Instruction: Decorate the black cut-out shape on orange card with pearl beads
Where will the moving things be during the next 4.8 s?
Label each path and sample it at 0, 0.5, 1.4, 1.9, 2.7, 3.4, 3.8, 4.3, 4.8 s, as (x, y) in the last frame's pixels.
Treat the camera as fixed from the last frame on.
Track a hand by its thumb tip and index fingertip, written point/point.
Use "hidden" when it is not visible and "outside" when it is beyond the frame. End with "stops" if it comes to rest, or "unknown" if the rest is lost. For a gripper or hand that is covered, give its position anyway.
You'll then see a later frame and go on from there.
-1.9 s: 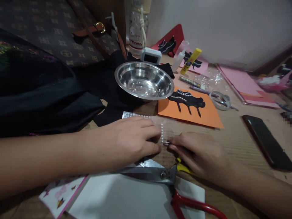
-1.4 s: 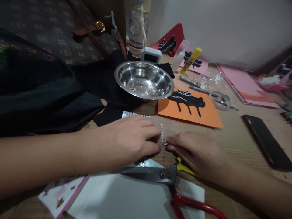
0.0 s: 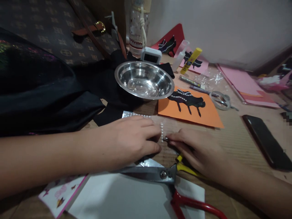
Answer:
clear sheet of pearl beads: (148, 134) (148, 135) (148, 127) (151, 131) (145, 135) stops
metal tweezers: (172, 141) (173, 138) (180, 132) (181, 127) (173, 142) (172, 141) (173, 142) (172, 141) (172, 139)
left hand: (153, 151)/(158, 151) (154, 147)/(160, 147) (166, 148)/(161, 146) (159, 137)/(159, 135) (158, 132)/(160, 132) stops
right hand: (173, 143)/(168, 144) (174, 137)/(168, 137) (178, 129)/(172, 130) (180, 127)/(172, 125) (175, 139)/(170, 141) (173, 143)/(168, 143) (175, 143)/(170, 143) (172, 142)/(167, 142) (175, 140)/(168, 141)

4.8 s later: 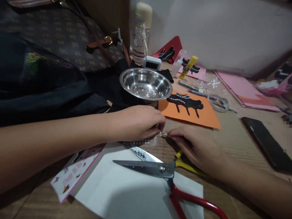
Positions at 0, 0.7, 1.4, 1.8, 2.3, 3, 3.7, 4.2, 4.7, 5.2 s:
right hand: (173, 137)/(167, 139) (172, 138)/(168, 137) (174, 137)/(165, 135) (172, 133)/(172, 136) (170, 132)/(170, 134) (169, 132)/(169, 135) stops

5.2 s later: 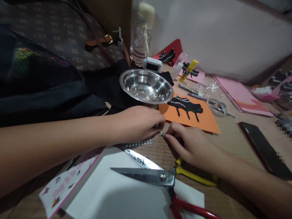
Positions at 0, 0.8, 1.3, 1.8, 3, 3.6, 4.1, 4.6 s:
clear sheet of pearl beads: (145, 134) (144, 133) (144, 134) (144, 134) (143, 134) (151, 131) (147, 130) (144, 126)
metal tweezers: (171, 137) (173, 138) (172, 142) (172, 141) (171, 144) (178, 130) (175, 129) (175, 129)
left hand: (159, 129)/(158, 130) (157, 131)/(159, 131) (156, 133)/(156, 133) (155, 133)/(157, 135) (151, 133)/(151, 135) (154, 135)/(159, 135) (158, 136)/(157, 135) (158, 137)/(158, 137)
right hand: (168, 135)/(168, 138) (171, 136)/(166, 138) (169, 142)/(163, 140) (170, 142)/(161, 137) (169, 147)/(165, 141) (175, 124)/(173, 133) (175, 125)/(168, 130) (175, 127)/(167, 127)

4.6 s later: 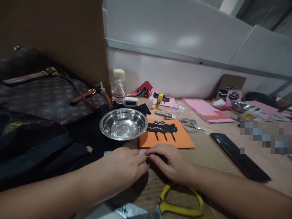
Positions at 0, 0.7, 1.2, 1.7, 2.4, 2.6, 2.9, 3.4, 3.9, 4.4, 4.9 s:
clear sheet of pearl beads: (126, 162) (125, 167) (127, 166) (126, 169) (125, 170) (126, 170) (126, 170) (128, 168) stops
metal tweezers: (154, 156) (158, 160) (158, 160) (158, 160) (158, 160) (158, 160) (158, 161) (152, 167) (152, 170) (152, 169) (151, 166)
slim pointed metal tool: (200, 128) (200, 128) (200, 127) (185, 137) (145, 165) (164, 152) (161, 152) (157, 151) stops
left hand: (141, 170)/(140, 170) (135, 163)/(137, 161) (136, 163)/(138, 164) (137, 164)/(137, 164) (142, 168)/(134, 167) (132, 150)/(130, 154) (135, 162)/(137, 151) (134, 168)/(135, 158) stops
right hand: (151, 156)/(146, 157) (177, 144)/(171, 141) (194, 127)/(195, 124) unknown

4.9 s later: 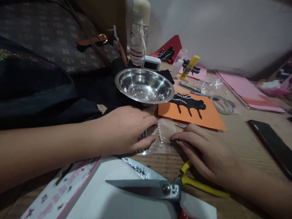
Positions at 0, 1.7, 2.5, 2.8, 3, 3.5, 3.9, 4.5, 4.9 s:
left hand: (153, 136)/(154, 127) (152, 152)/(153, 153) (151, 153)/(153, 155) (152, 153)/(153, 155) (151, 153)/(151, 155) (152, 153)/(152, 154) (152, 154)/(153, 155) (160, 140)/(160, 139) (160, 143)/(165, 141)

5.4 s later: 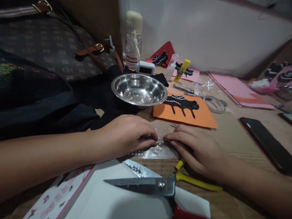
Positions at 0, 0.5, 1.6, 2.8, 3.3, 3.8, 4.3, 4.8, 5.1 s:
clear sheet of pearl beads: (144, 141) (142, 139) (139, 138) (142, 138) (142, 138) (141, 133) (145, 135) stops
metal tweezers: (168, 142) (167, 143) (167, 143) (176, 141) (177, 139) (172, 136) (171, 144) (171, 146) (173, 147)
left hand: (154, 142)/(156, 141) (148, 141)/(151, 142) (147, 107)/(143, 106) (147, 129)/(157, 122) (154, 137)/(171, 113) (153, 137)/(178, 123) (160, 152)/(161, 145) (159, 159)/(158, 155) (165, 164)/(165, 143)
right hand: (173, 143)/(164, 141) (173, 143)/(165, 143) (174, 143)/(165, 143) (181, 142)/(169, 139) (184, 142)/(172, 139) (180, 141)/(167, 137) (180, 145)/(169, 143) (174, 151)/(162, 143) (178, 149)/(166, 144)

